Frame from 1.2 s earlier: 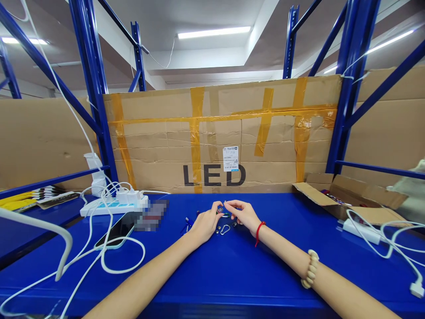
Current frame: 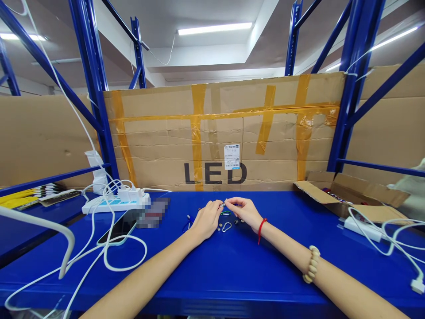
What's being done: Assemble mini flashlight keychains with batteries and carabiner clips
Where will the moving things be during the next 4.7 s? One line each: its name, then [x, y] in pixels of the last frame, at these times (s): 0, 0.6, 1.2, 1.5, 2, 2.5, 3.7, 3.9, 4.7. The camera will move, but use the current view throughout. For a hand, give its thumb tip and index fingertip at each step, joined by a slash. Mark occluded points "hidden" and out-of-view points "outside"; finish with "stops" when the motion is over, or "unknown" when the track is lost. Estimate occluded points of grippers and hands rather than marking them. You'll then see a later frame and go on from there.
small metal flashlight end cap: [224, 205] hidden hidden hidden hidden [226, 208] [228, 213] hidden hidden
left hand: [221, 208]/[224, 207] [223, 214]/[228, 212] [222, 214]/[228, 211] [221, 211]/[227, 209] [221, 209]/[226, 205] [221, 210]/[226, 207] [224, 216]/[224, 219] [223, 216]/[225, 217] [223, 213]/[228, 210]
right hand: [225, 202]/[224, 203] [227, 213]/[230, 217] [224, 211]/[226, 212] [223, 211]/[225, 212] [226, 204]/[227, 204] [226, 205]/[228, 206] [227, 213]/[230, 215] [226, 213]/[229, 215] [226, 207]/[228, 213]

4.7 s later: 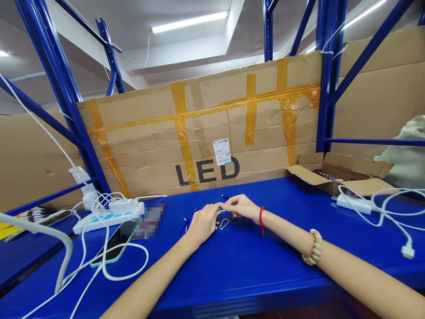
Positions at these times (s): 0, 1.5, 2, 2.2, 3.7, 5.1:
right hand: [219, 205]/[223, 211] [216, 206]/[226, 213] [220, 207]/[223, 207] [222, 210]/[224, 211] [223, 217]/[228, 219] [223, 210]/[222, 207]

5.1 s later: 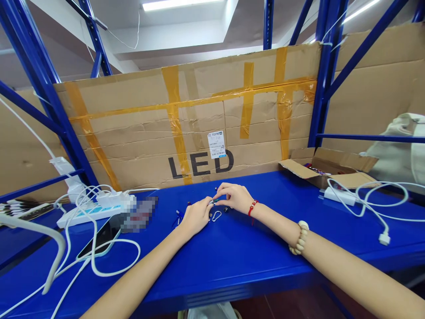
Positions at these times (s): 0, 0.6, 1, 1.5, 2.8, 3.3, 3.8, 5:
left hand: [211, 204]/[214, 205] [214, 206]/[217, 208] [214, 207]/[218, 208] [214, 204]/[220, 202] [212, 203]/[218, 200] [214, 206]/[219, 205] [215, 210]/[215, 212] [211, 199]/[215, 194]
right hand: [216, 203]/[215, 200] [217, 206]/[216, 203] [218, 205]/[217, 203] [218, 201]/[218, 202] [213, 199]/[215, 203] [215, 202]/[223, 204] [216, 207]/[221, 213] [214, 199]/[217, 195]

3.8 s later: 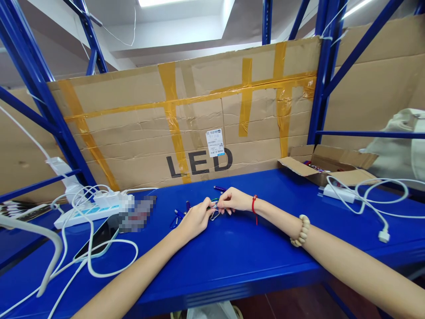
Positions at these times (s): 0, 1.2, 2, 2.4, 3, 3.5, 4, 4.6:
dark mini flashlight body: [213, 204] [209, 196] [211, 195] [214, 202] [216, 207] [216, 210] [213, 206] [210, 202]
small metal flashlight end cap: hidden [213, 195] [213, 194] [217, 201] [220, 207] [220, 210] [217, 206] [214, 200]
left hand: [213, 209]/[214, 211] [209, 198]/[214, 193] [209, 198]/[214, 193] [212, 204]/[219, 200] [216, 209]/[222, 205] [215, 212]/[218, 215] [211, 208]/[218, 206] [211, 205]/[215, 201]
right hand: [214, 206]/[219, 212] [212, 198]/[216, 194] [215, 195]/[215, 193] [217, 202]/[218, 199] [222, 209]/[223, 205] [222, 213]/[223, 209] [215, 209]/[222, 207] [212, 202]/[220, 203]

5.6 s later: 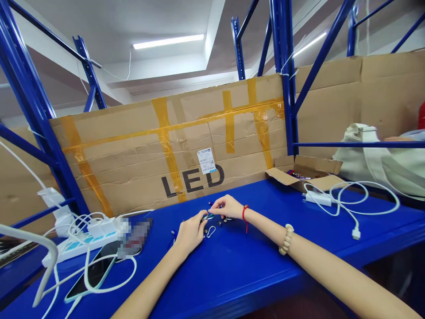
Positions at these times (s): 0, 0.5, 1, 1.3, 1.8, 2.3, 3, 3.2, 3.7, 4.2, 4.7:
small metal flashlight end cap: [209, 215] [210, 214] [208, 219] [208, 219] [209, 220] hidden hidden hidden hidden [241, 257] [241, 257]
left hand: [205, 220]/[209, 213] [205, 220]/[209, 215] [206, 222]/[208, 218] [206, 222]/[208, 218] [207, 223]/[208, 219] [206, 222]/[210, 218] [206, 224]/[208, 228] [206, 225]/[209, 226] [208, 225]/[214, 220] [203, 217]/[207, 211] [206, 217]/[208, 214]
right hand: [207, 212]/[211, 213] [210, 218]/[211, 214] [211, 220]/[211, 217] [211, 219]/[211, 217] [212, 221]/[210, 218] [208, 218]/[212, 217] [209, 224]/[214, 224] [209, 225]/[214, 225] [208, 228]/[213, 230] [204, 225]/[208, 225] [232, 253]/[225, 248]

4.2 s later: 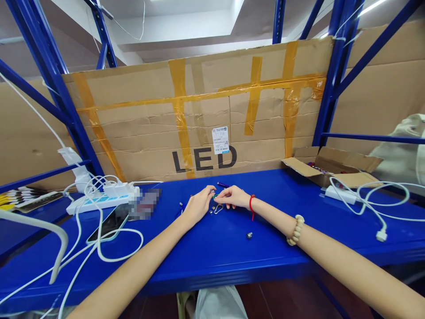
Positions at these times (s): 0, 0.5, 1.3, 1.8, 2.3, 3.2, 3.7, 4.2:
small metal flashlight end cap: [250, 235] [250, 235] [232, 218] hidden hidden hidden hidden hidden
left hand: [213, 194]/[217, 190] [215, 195]/[218, 192] [217, 195]/[215, 193] [211, 189]/[209, 191] [196, 181]/[199, 191] [189, 179]/[194, 190] unknown
right hand: [213, 202]/[216, 203] [241, 231]/[233, 226] [230, 222]/[229, 216] [233, 195]/[227, 196] [222, 201]/[219, 194] [230, 197]/[231, 190] [229, 196]/[230, 196] [230, 198]/[231, 197]

